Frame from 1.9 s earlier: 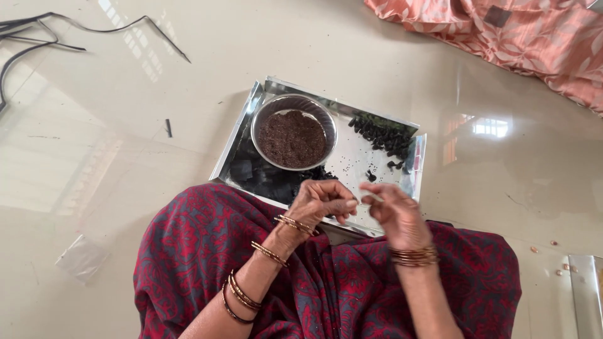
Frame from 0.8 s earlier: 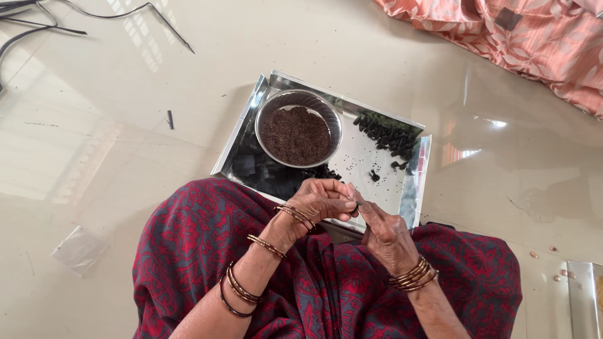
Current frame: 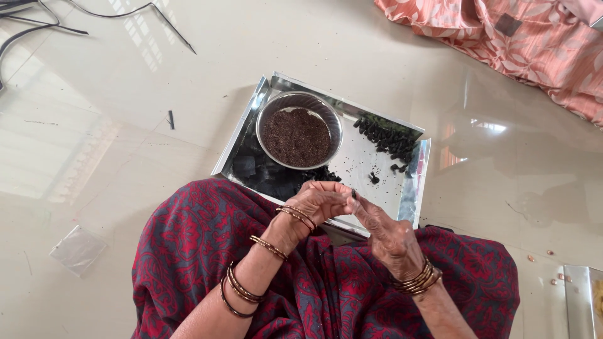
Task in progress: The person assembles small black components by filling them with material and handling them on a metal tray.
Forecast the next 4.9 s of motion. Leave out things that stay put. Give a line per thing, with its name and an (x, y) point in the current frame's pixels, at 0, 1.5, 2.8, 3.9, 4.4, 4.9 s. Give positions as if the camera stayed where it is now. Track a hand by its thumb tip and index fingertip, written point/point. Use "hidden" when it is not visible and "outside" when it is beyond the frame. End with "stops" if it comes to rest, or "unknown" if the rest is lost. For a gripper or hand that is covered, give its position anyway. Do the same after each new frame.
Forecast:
strung bunch of small black bundles: (321, 176) (317, 187) (315, 181) (325, 175) (326, 192) (327, 192)
left hand: (346, 195)/(349, 197) (335, 188)/(333, 189) (356, 211)/(352, 213) (341, 191)/(341, 195) (331, 186)/(335, 186) (331, 191)/(332, 191)
right hand: (376, 224)/(351, 199) (518, 220)/(518, 215) (370, 187)/(360, 190) (492, 229)/(485, 226) (369, 183)/(372, 175) (370, 181)/(370, 177)

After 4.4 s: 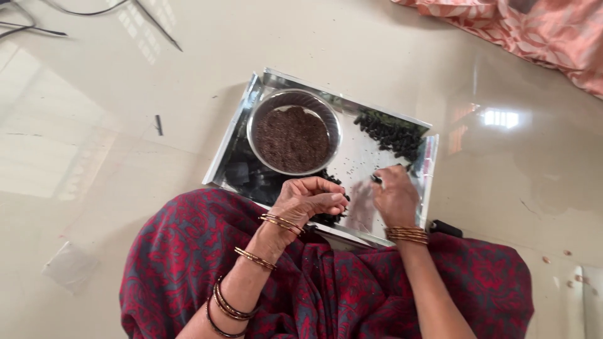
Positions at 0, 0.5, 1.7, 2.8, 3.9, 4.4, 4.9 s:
strung bunch of small black bundles: (330, 200) (331, 198) (323, 192) (329, 195) (320, 187) (324, 198) (330, 204)
small black cloth bundle: (376, 179) (375, 177) (337, 226) (335, 228) (333, 242) (314, 240) (309, 251)
left hand: (336, 193)/(340, 193) (336, 197)/(337, 196) (341, 205)/(340, 205) (343, 209)/(338, 209) (336, 228)/(331, 227) (325, 220)/(319, 221) (320, 220)/(313, 220)
right hand: (377, 183)/(380, 175) (378, 182)/(379, 177) (351, 213)/(351, 206) (384, 209)/(375, 210) (351, 226)/(337, 195) (386, 206)/(377, 206) (356, 227)/(354, 236)

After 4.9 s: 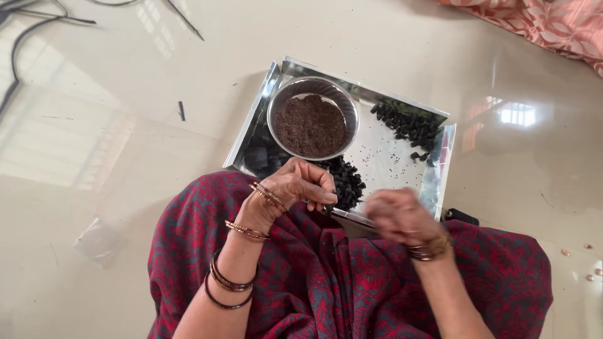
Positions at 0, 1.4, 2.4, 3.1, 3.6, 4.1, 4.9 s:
strung bunch of small black bundles: (343, 183) (341, 174) (340, 170) (339, 181) (342, 173) (342, 171) (335, 174)
small black cloth bundle: (331, 203) (356, 192) (356, 190) (380, 225) (366, 205) (365, 213) (357, 210)
left hand: (333, 198)/(326, 199) (357, 192)/(351, 195) (357, 192)/(353, 194) (381, 225)/(380, 223) (366, 202)/(363, 203) (363, 209)/(361, 210) (355, 207)/(353, 204)
right hand: (367, 208)/(365, 218) (394, 198)/(386, 203) (402, 210)/(393, 216) (413, 174)/(404, 179) (436, 211)/(425, 216) (461, 197)/(442, 190) (374, 230)/(357, 189)

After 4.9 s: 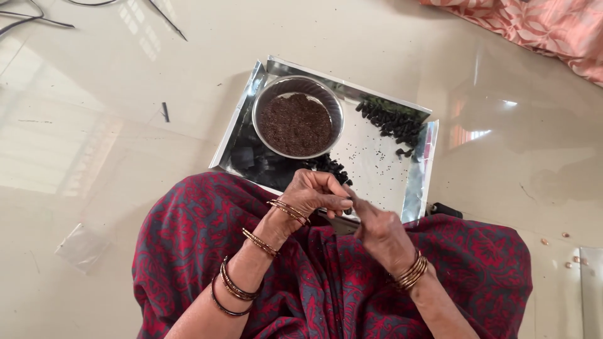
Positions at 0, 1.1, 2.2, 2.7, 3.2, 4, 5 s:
left hand: (347, 203)/(344, 199) (347, 201)/(349, 199) (340, 192)/(341, 190) (341, 193)/(340, 191) (354, 212)/(352, 210) (349, 199)/(348, 197) (351, 201)/(347, 194)
right hand: (366, 226)/(349, 185) (389, 229)/(358, 207) (473, 202)/(449, 198) (392, 168)/(384, 173) (369, 173)/(359, 181) (399, 182)/(388, 183) (374, 225)/(354, 187)

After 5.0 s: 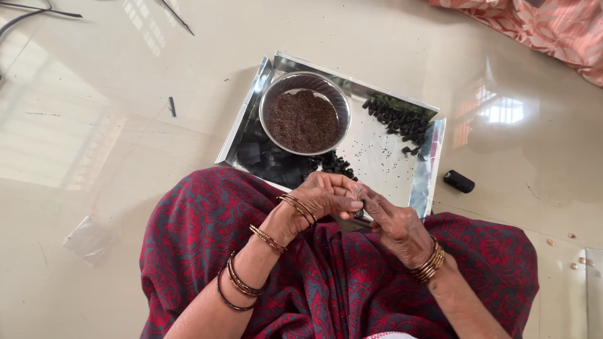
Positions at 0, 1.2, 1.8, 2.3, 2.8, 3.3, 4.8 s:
strung bunch of small black bundles: (330, 167) (339, 184) (338, 170) (330, 173) (335, 170) (332, 167) (324, 166)
small black cloth bundle: (359, 209) (339, 175) (346, 198) (369, 222) (359, 218) (346, 193) hidden
small black cloth bundle: (409, 151) (409, 151) (409, 151) (409, 151) (409, 151) (409, 151) (351, 181)
left hand: (356, 202)/(353, 196) (338, 171)/(337, 169) (344, 193)/(343, 191) (365, 218)/(363, 215) (359, 208)/(358, 208) (345, 181)/(350, 185) (348, 182)/(348, 182)
right hand: (379, 227)/(359, 188) (501, 218)/(496, 206) (380, 202)/(367, 208) (377, 186)/(368, 192) (424, 197)/(408, 201) (459, 162)/(452, 156) (355, 193)/(358, 186)

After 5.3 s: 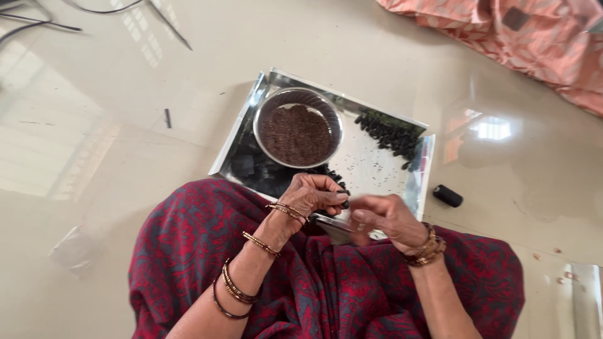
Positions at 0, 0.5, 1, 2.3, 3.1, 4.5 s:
small black cloth bundle: (345, 194) (340, 192) (347, 202) (350, 209) (346, 213) (336, 186)
left hand: (343, 195)/(339, 197) (342, 192)/(338, 194) (350, 205)/(347, 204) (351, 215)/(350, 211) (349, 220)/(352, 215) (343, 191)/(341, 189)
right hand: (360, 205)/(350, 211) (382, 200)/(374, 200) (380, 207)/(369, 204) (394, 197)/(387, 175) (379, 225)/(346, 202) (424, 200)/(418, 189)

